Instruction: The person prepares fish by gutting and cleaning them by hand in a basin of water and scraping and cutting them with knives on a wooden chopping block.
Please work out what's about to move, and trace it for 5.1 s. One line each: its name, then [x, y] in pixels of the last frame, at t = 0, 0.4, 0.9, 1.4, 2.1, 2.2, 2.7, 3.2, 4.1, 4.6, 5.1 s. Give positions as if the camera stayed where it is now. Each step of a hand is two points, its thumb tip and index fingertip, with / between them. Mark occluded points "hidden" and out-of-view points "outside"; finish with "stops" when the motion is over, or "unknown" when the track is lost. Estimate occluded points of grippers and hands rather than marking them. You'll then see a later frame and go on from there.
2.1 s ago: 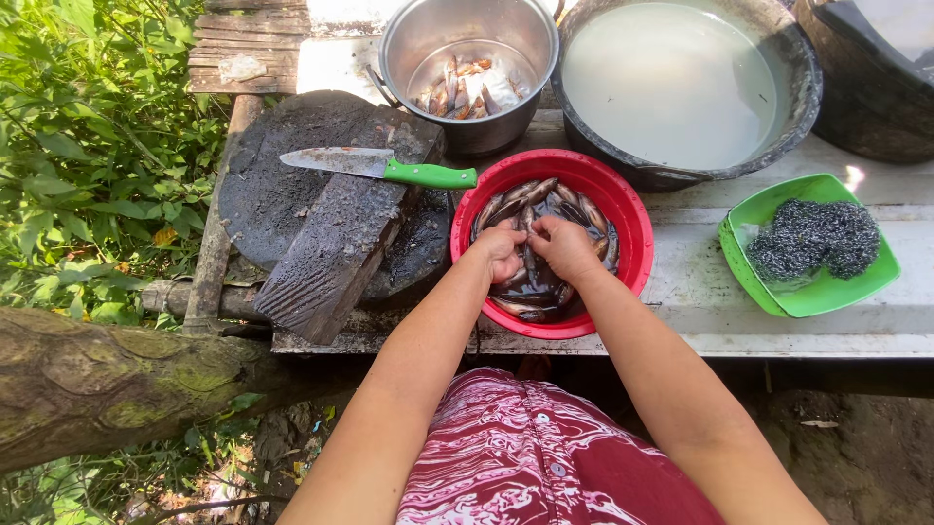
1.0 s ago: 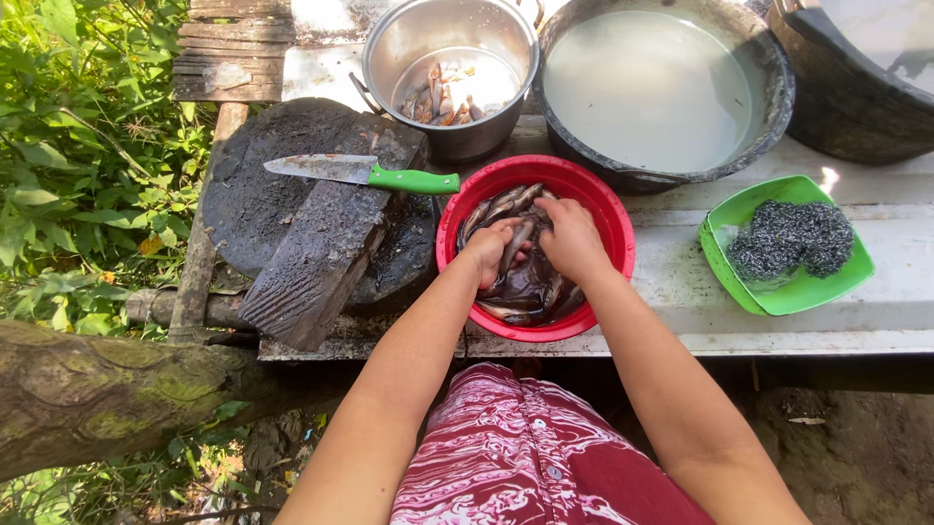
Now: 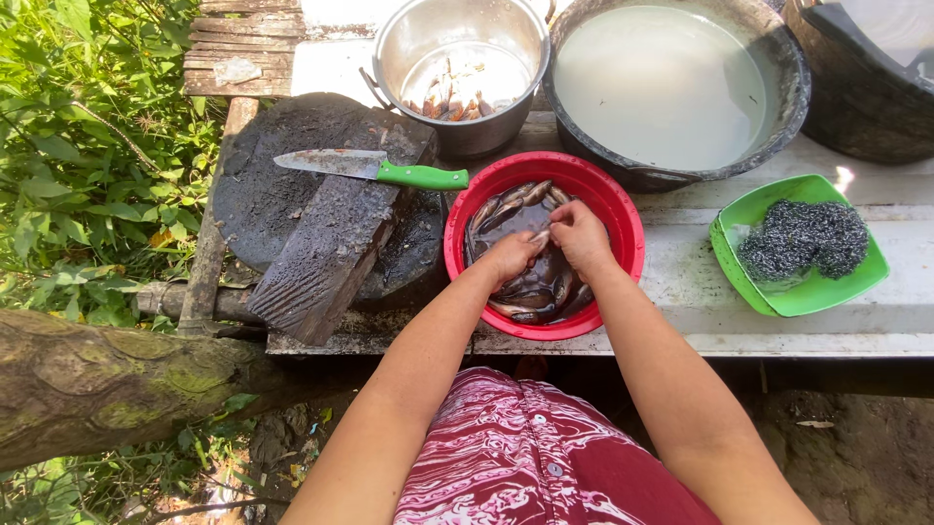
left hand: [542, 243]/[547, 248] [543, 242]/[546, 249] [525, 218]/[540, 242] [534, 224]/[532, 245] [546, 244]/[540, 252] [543, 248]/[537, 250] [534, 252]/[533, 251] [532, 243]/[539, 245] [529, 232]/[536, 233] [534, 233]/[543, 234] [522, 214]/[533, 238]
right hand: [549, 226]/[550, 219] [544, 226]/[545, 226] [535, 231]/[533, 222] [539, 240]/[543, 236] [545, 243]/[549, 231] [545, 246]/[549, 236] [550, 245]/[548, 245] [564, 225]/[561, 227] [534, 229]/[537, 215] [554, 220]/[548, 219] [543, 229]/[538, 223]

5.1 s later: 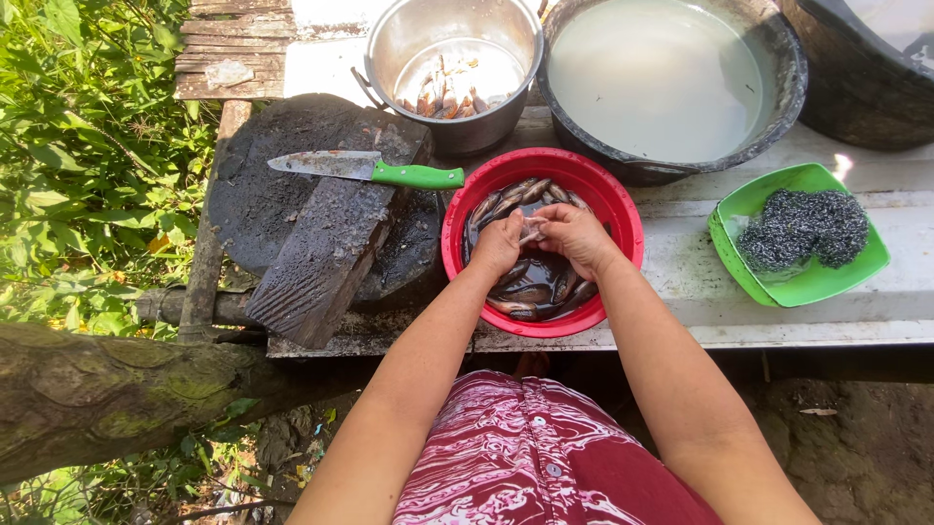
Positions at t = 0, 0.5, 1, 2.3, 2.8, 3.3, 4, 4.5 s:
green-handled knife: [366, 169] [366, 169] [366, 169] [366, 169] [366, 169] [366, 169] [366, 169] [377, 131]
small fish: [530, 227] [537, 234] [535, 225] [554, 190] [531, 179] hidden hidden hidden
small fish: hidden hidden hidden hidden hidden hidden [452, 188] [335, 193]
left hand: [519, 209]/[531, 233] [529, 229]/[532, 234] [522, 217]/[528, 225] [548, 220]/[539, 181] [531, 200]/[532, 167] [518, 273]/[513, 252] [441, 215]/[436, 182] [342, 219]/[308, 182]
right hand: [541, 223]/[536, 217] [541, 229]/[537, 230] [553, 213]/[551, 213] [575, 173]/[570, 186] [564, 226]/[554, 221] [562, 294]/[559, 253] [473, 141]/[469, 135] [408, 156]/[404, 129]

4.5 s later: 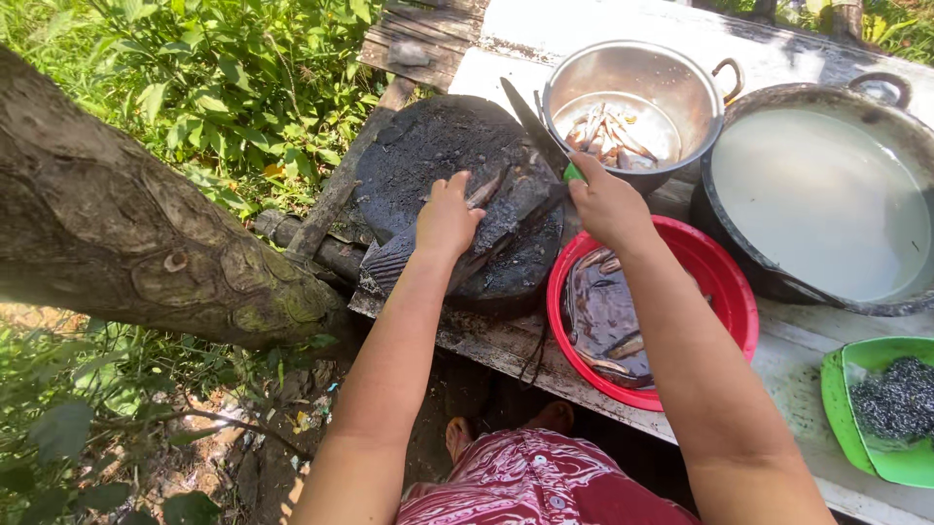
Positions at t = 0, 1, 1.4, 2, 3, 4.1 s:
green-handled knife: [552, 150] [501, 170] [490, 179] [492, 178] [465, 177] [510, 178]
small fish: [485, 190] [474, 192] [472, 199] [473, 197] [460, 201] [480, 197]
left hand: [481, 214]/[465, 172] [466, 212]/[466, 197] [468, 215]/[458, 202] [469, 215]/[461, 205] [463, 205]/[459, 194] [470, 214]/[461, 205]
right hand: [575, 182]/[576, 157] [513, 184]/[514, 152] [506, 192]/[501, 162] [502, 188]/[496, 158] [486, 215]/[482, 171] [534, 200]/[512, 161]

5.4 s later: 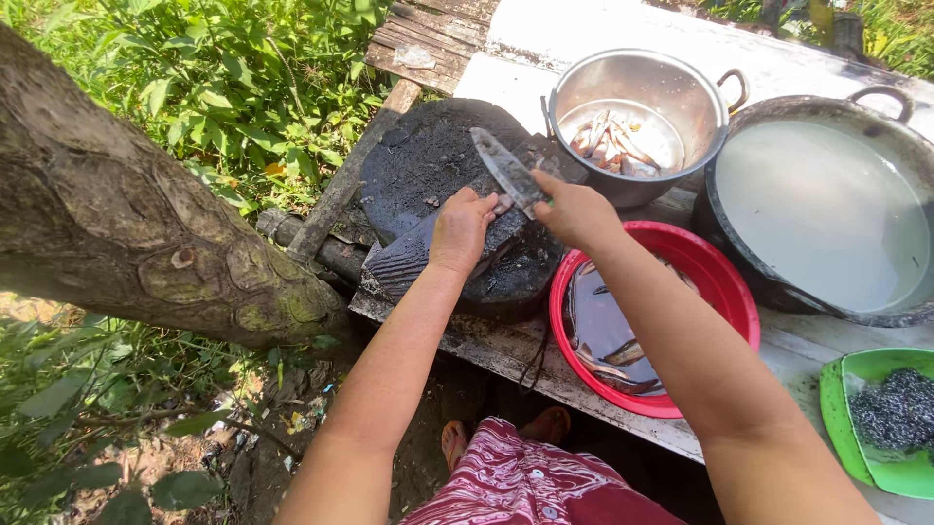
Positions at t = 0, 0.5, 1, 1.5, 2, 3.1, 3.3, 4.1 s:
green-handled knife: [522, 185] [549, 172] [542, 176] [520, 182] [496, 186] [520, 222] [540, 215] [575, 244]
small fish: [501, 204] [508, 202] [509, 201] [498, 206] [488, 208] [496, 186] [498, 190] [506, 194]
left hand: [491, 212]/[496, 202] [493, 218]/[498, 202] [494, 217]/[497, 200] [490, 222]/[478, 216] [492, 223]/[482, 206] [489, 206]/[484, 198] [490, 208]/[484, 195] [495, 208]/[495, 189]
right hand: [539, 207]/[536, 169] [563, 191]/[563, 155] [556, 199]/[555, 168] [532, 201]/[525, 163] [524, 215]/[513, 175] [546, 261]/[533, 212] [577, 246]/[550, 212] [617, 276]/[580, 240]

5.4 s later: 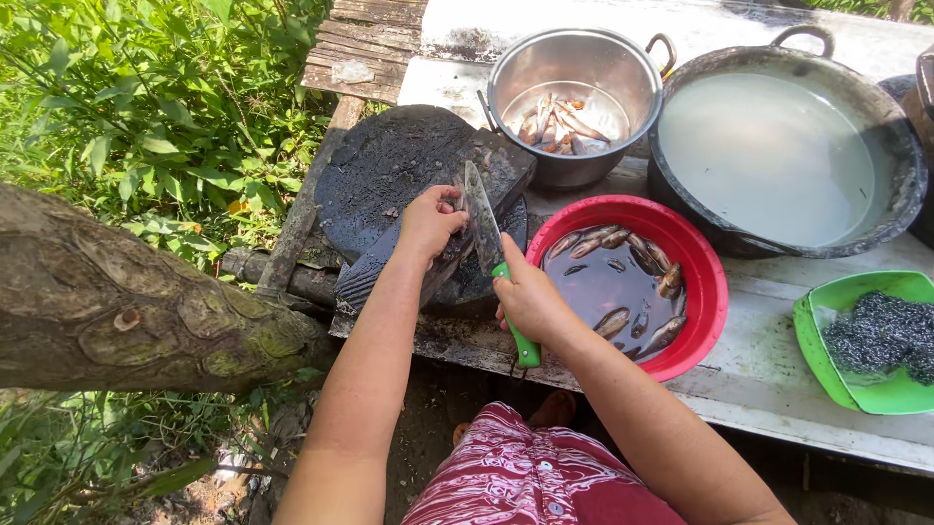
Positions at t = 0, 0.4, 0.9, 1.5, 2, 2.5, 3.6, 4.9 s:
green-handled knife: [495, 260] [488, 251] [491, 262] [471, 204] [469, 214] [479, 208] [469, 134] [469, 134]
small fish: [460, 206] [460, 202] [464, 204] [455, 198] [452, 199] [457, 207] [609, 282] [602, 273]
left hand: [466, 220]/[458, 196] [466, 217]/[460, 195] [466, 214]/[459, 195] [461, 211]/[454, 190] [459, 210]/[453, 191] [460, 210]/[454, 192] [606, 279]/[598, 259] [592, 268]/[592, 258]
right hand: [497, 283]/[504, 235] [488, 279]/[498, 230] [493, 278]/[495, 229] [472, 224]/[484, 181] [477, 241]/[481, 203] [514, 244]/[497, 189] [635, 282]/[628, 283] [620, 291]/[621, 286]

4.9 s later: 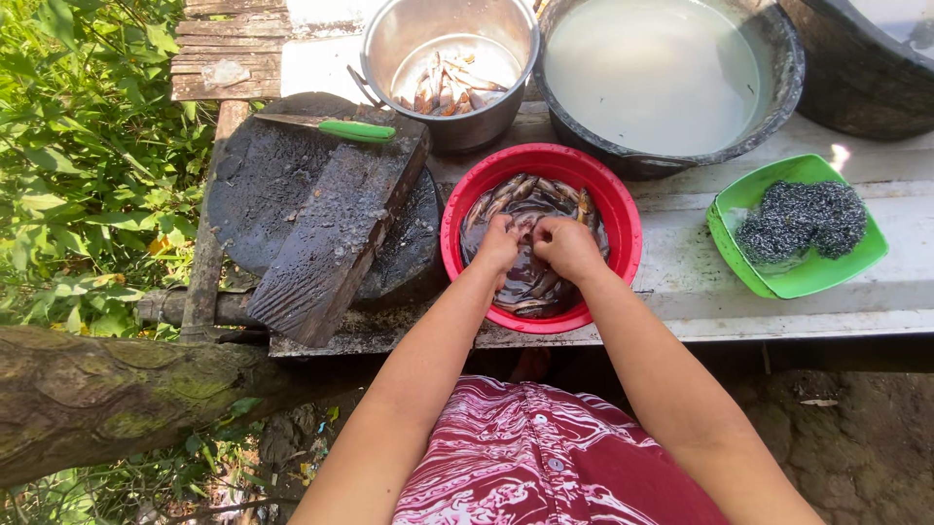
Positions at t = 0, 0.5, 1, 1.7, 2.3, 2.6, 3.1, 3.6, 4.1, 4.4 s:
left hand: [516, 230]/[515, 220] [527, 232]/[534, 234] [532, 232]/[539, 231] [535, 232]/[539, 228] [529, 234]/[533, 224] [536, 231]/[532, 228] [522, 214]/[532, 218] [533, 224]/[528, 225] [525, 214]/[529, 217] [525, 215]/[524, 217]
right hand: [539, 249]/[539, 244] [531, 238]/[537, 225] [560, 224]/[567, 221] [544, 226]/[546, 215] [541, 240]/[544, 231] [538, 239]/[540, 233] [543, 217]/[536, 225] [534, 231]/[538, 226] [560, 216]/[561, 212] [561, 225]/[554, 201]

